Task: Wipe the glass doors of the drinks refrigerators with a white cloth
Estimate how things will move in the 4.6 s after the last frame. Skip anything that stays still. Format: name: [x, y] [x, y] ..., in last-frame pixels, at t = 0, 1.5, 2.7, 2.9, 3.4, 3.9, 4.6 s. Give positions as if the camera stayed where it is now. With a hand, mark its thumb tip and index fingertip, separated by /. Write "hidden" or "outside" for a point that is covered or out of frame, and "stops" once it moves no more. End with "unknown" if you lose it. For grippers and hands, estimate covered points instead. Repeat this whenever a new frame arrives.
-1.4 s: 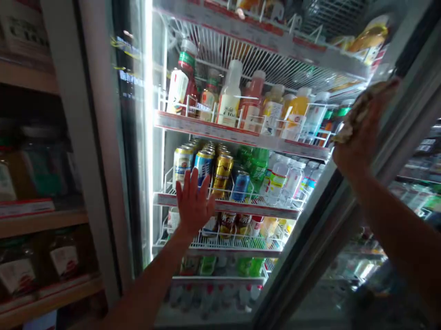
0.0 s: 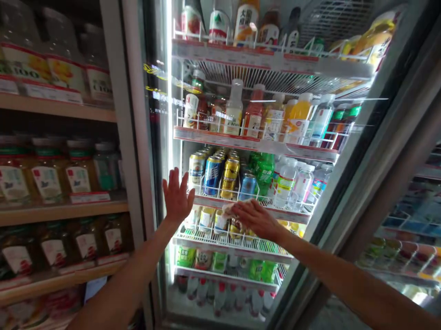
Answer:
white cleaning cloth: [232, 211] [220, 185] [272, 177] [336, 87] [249, 113] [214, 156] [251, 156]
left hand: [193, 190]/[187, 172] [191, 195]/[187, 179] [212, 174]/[211, 156] [213, 176]/[211, 158] [185, 198]/[188, 182] [169, 211]/[173, 193] [172, 217]/[173, 196]
right hand: [245, 218]/[232, 212] [229, 199]/[216, 191] [283, 190]/[272, 180] [315, 117]/[320, 89] [249, 139]/[240, 115] [222, 175]/[209, 162] [243, 179]/[239, 162]

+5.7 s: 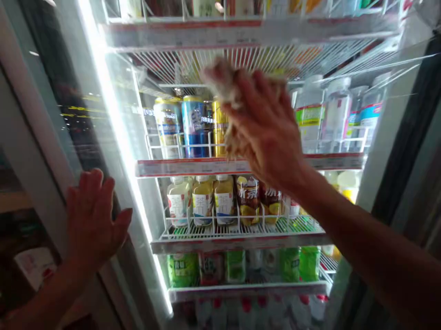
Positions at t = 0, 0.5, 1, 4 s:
white cleaning cloth: [234, 93] [223, 190] [135, 235] [341, 314]
left hand: [132, 209]/[112, 179] [150, 255]/[131, 238] outside [183, 314]/[179, 316]
right hand: [240, 136]/[224, 108] [216, 213]/[210, 181] [137, 255]/[130, 230] [303, 304]/[319, 302]

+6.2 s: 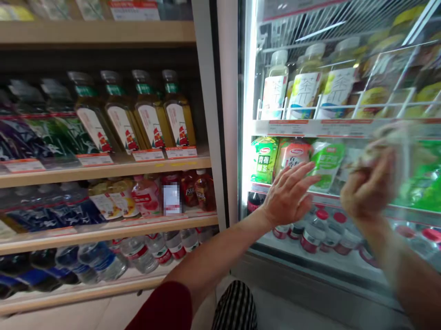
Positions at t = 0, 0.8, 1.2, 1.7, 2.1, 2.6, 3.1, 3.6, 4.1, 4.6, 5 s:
white cleaning cloth: [391, 154] [264, 44] [336, 52] [335, 34] [415, 125] [385, 111] [434, 117] outside [435, 140] [325, 189] [314, 128]
left hand: [308, 194]/[316, 176] [293, 81]/[281, 42] [331, 99]/[353, 59] [325, 84]/[357, 37] [371, 145]/[428, 137] [343, 126]/[385, 119] [378, 137]/outside [392, 128]/outside [377, 146]/outside [302, 180]/[331, 184] [291, 148]/[318, 137]
right hand: [339, 174]/[343, 152] outside outside outside outside outside outside outside outside outside outside

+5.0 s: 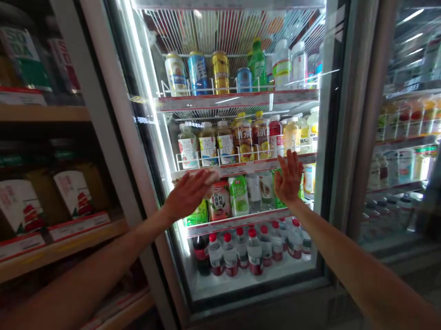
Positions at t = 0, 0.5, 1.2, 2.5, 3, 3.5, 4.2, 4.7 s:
white cleaning cloth: [211, 177] [230, 172] [249, 168] [252, 129] [288, 123] [314, 151] [248, 194] [270, 193]
left hand: [201, 193]/[214, 183] [216, 187]/[230, 178] [232, 177]/[251, 171] [207, 169]/[200, 147] [207, 169]/[200, 146] [208, 173]/[200, 150] unknown
right hand: [276, 172]/[279, 155] [276, 172]/[280, 155] [277, 172]/[280, 155] [241, 149]/[236, 138] [262, 139]/[269, 117] [297, 161]/[292, 146] [248, 211]/[244, 197] [262, 211]/[265, 196]

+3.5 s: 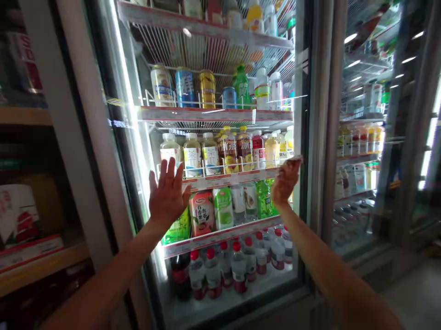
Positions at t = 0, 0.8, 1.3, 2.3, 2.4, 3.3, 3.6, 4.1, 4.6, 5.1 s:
white cleaning cloth: [291, 165] [232, 207] [253, 204] [270, 156] [231, 174] [273, 145] [222, 153] [225, 123] [263, 99] [295, 117]
right hand: [277, 174]/[272, 160] [232, 224]/[228, 210] [246, 223]/[249, 208] [260, 177]/[263, 160] [234, 193]/[226, 178] [266, 164]/[268, 148] [224, 175]/[216, 158] [224, 144]/[219, 122] [251, 122]/[256, 101] [278, 129]/[286, 113]

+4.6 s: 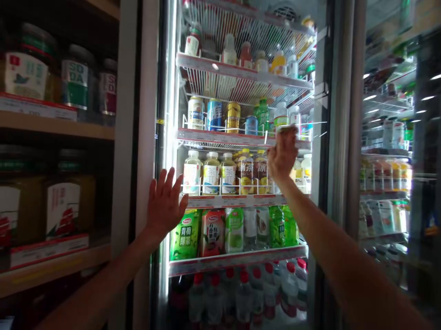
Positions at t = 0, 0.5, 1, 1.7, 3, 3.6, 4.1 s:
white cleaning cloth: [285, 132] [315, 150] [278, 155] [303, 170] [257, 194] [238, 194] [262, 189]
left hand: [186, 195]/[183, 174] [187, 194]/[182, 174] [186, 196]/[182, 175] [203, 209]/[205, 189] stops
right hand: [271, 150]/[278, 133] [297, 159]/[306, 145] [270, 171]/[269, 154] [286, 181]/[293, 165] [251, 216]/[250, 200] [237, 217]/[233, 201] [256, 212]/[258, 195]

